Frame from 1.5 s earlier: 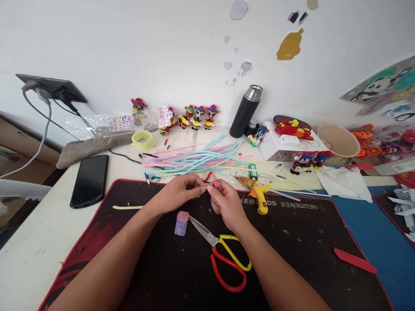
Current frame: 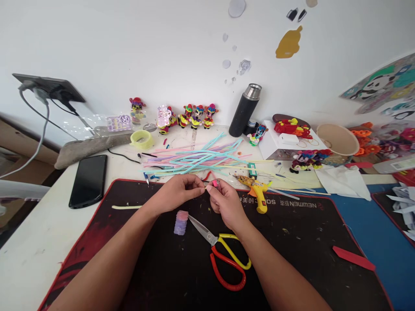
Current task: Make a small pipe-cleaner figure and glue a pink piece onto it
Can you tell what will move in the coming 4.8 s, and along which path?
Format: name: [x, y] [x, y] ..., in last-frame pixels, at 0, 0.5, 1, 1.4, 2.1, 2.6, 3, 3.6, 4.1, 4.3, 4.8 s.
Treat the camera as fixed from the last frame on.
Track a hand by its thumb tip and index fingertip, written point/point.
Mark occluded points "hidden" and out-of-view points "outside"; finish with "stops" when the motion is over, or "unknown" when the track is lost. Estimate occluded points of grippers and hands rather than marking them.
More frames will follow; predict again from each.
left hand: [207, 190]/[203, 193] [206, 189]/[203, 192] [206, 189]/[203, 192] [205, 184]/[201, 188] [194, 163]/[205, 171] [199, 167]/[215, 174] [198, 168]/[214, 173] [205, 176]/[203, 180] [209, 185]/[204, 191] stops
right hand: [207, 184]/[212, 190] [207, 184]/[213, 191] [207, 184]/[212, 191] [207, 184]/[215, 191] [202, 188]/[207, 192] [201, 191]/[202, 192] [201, 191]/[201, 191] [207, 184]/[209, 188] stops

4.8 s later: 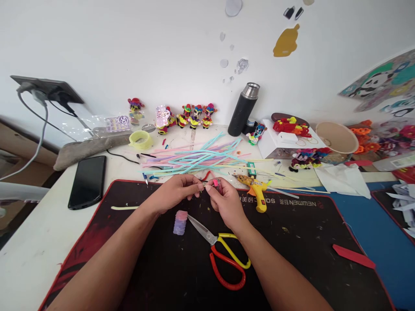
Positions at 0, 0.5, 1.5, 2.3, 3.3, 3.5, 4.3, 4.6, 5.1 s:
small pink pipe-cleaner figure: [215, 183] [215, 183] [215, 183] [214, 184] [208, 191] [204, 191] stops
left hand: [207, 186]/[203, 192] [206, 187]/[202, 192] [207, 185]/[203, 189] [205, 189]/[202, 191] [203, 181]/[198, 184] [203, 183]/[199, 185] [203, 186]/[199, 188] stops
right hand: [206, 184]/[209, 187] [206, 185]/[208, 188] [206, 185]/[209, 189] [206, 185]/[209, 189] [205, 187]/[208, 202] [196, 192]/[203, 204] [199, 193]/[205, 203] stops

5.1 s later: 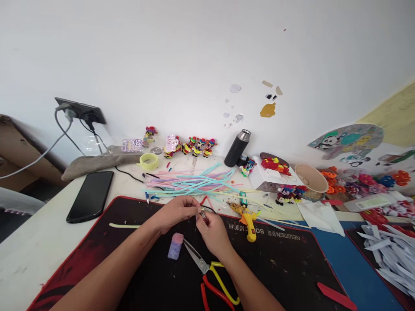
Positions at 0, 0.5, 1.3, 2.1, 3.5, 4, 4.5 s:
small pink pipe-cleaner figure: [202, 213] [211, 210] stops
right hand: [197, 216]/[203, 226] [207, 208]/[209, 221] [205, 209]/[207, 216] stops

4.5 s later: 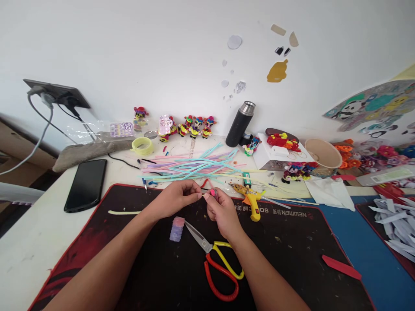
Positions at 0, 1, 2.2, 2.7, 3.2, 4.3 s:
left hand: [204, 195]/[200, 198] [197, 202]/[197, 205] [194, 197]/[202, 196] stops

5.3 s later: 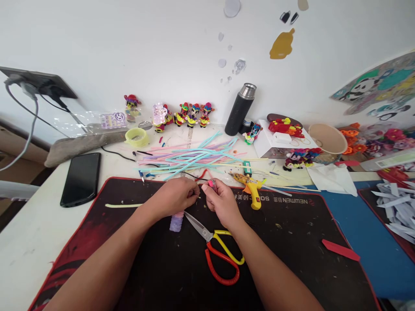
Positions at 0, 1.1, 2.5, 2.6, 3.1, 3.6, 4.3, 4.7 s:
left hand: [194, 195]/[195, 198] [195, 190]/[196, 194] [199, 187]/[197, 189] [199, 187]/[197, 189] [199, 184]/[196, 190] [201, 186]/[196, 194] stops

